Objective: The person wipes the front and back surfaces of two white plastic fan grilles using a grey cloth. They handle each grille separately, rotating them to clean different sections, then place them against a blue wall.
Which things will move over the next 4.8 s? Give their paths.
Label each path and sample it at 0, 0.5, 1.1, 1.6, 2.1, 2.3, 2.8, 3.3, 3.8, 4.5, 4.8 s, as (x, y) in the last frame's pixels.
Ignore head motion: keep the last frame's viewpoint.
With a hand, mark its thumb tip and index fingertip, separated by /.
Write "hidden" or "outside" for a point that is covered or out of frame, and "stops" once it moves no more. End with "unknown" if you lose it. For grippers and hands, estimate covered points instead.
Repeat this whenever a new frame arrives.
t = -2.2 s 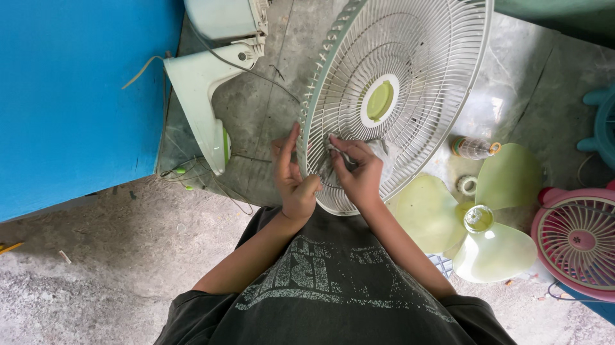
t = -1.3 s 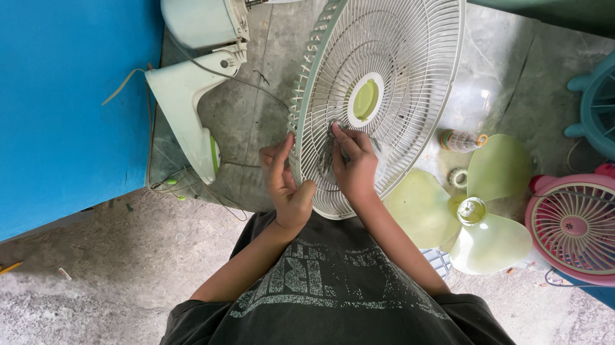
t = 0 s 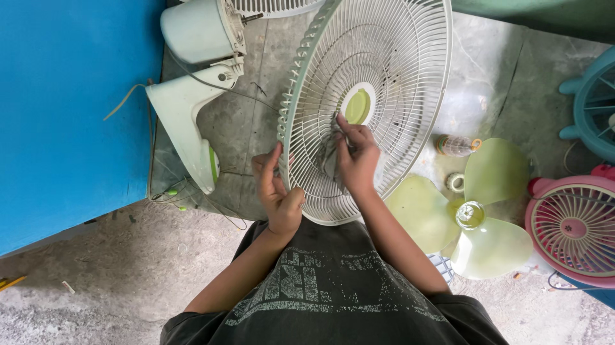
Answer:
grey cloth: (336, 155) (338, 156) (347, 162) (352, 162) (337, 163) (357, 163) (354, 166) (355, 163) (358, 163) (351, 168) (346, 168)
left hand: (295, 191)/(281, 146) (305, 194)/(293, 149) (299, 188)/(280, 140) (302, 189)/(284, 139) (297, 187)/(278, 139) (298, 186)/(279, 138) (301, 180)/(278, 133) (296, 175)/(271, 131) (299, 179)/(280, 132) (298, 184)/(280, 136) (293, 185)/(276, 137)
right hand: (341, 136)/(341, 118) (330, 143)/(330, 126) (352, 144)/(354, 131) (336, 152)/(335, 137) (338, 149)/(334, 136) (329, 151)/(327, 136) (331, 163)/(323, 150) (325, 162)/(320, 147) (327, 167)/(321, 150) (312, 175)/(306, 158) (314, 171)/(308, 155)

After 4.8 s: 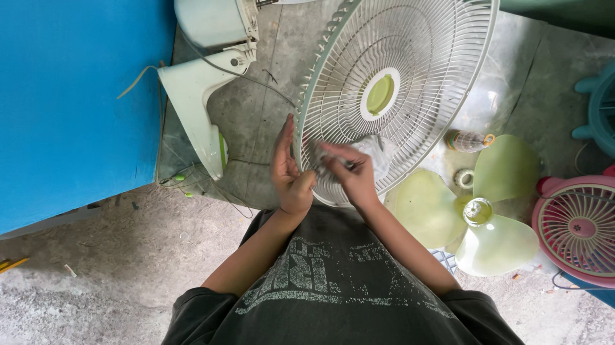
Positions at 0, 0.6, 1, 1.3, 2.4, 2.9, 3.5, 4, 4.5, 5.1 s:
grey cloth: (359, 158) (362, 159) (362, 164) (356, 159) (337, 168) (343, 176) (379, 157) (379, 157) (365, 143) (372, 156)
left hand: (306, 172)/(292, 122) (306, 170)/(293, 117) (307, 174)/(295, 119) (301, 172)/(287, 123) (309, 171)/(294, 119) (310, 168)/(291, 115) (323, 155)/(290, 105) (317, 169)/(295, 111) stops
right hand: (327, 160)/(321, 143) (315, 169)/(308, 150) (317, 152)/(315, 134) (305, 165)/(298, 146) (317, 157)/(309, 140) (346, 166)/(335, 154) (382, 126)/(382, 111) (348, 142)/(345, 125) (360, 127)/(360, 115) (337, 146)/(336, 132)

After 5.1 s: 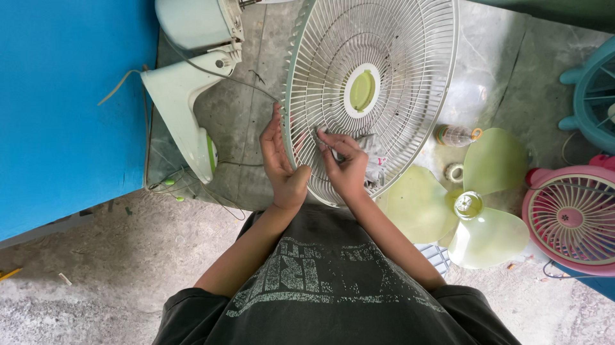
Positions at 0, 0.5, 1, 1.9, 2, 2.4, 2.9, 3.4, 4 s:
grey cloth: (359, 156) (358, 156) (358, 155) (344, 163) (345, 158) (354, 158) (353, 161) (353, 161) (361, 155)
left hand: (303, 172)/(280, 119) (303, 171)/(278, 116) (300, 170)/(277, 111) (301, 174)/(275, 113) (300, 172)/(273, 113) (291, 166)/(269, 113) (291, 164)/(276, 117) (301, 167)/(284, 119) (300, 158)/(278, 114)
right hand: (324, 148)/(322, 133) (314, 165)/(308, 152) (318, 155)/(313, 142) (333, 163)/(324, 151) (340, 147)/(335, 133) (320, 163)/(312, 147) (310, 184)/(301, 173) (305, 179)/(299, 166) (360, 131)/(358, 116)

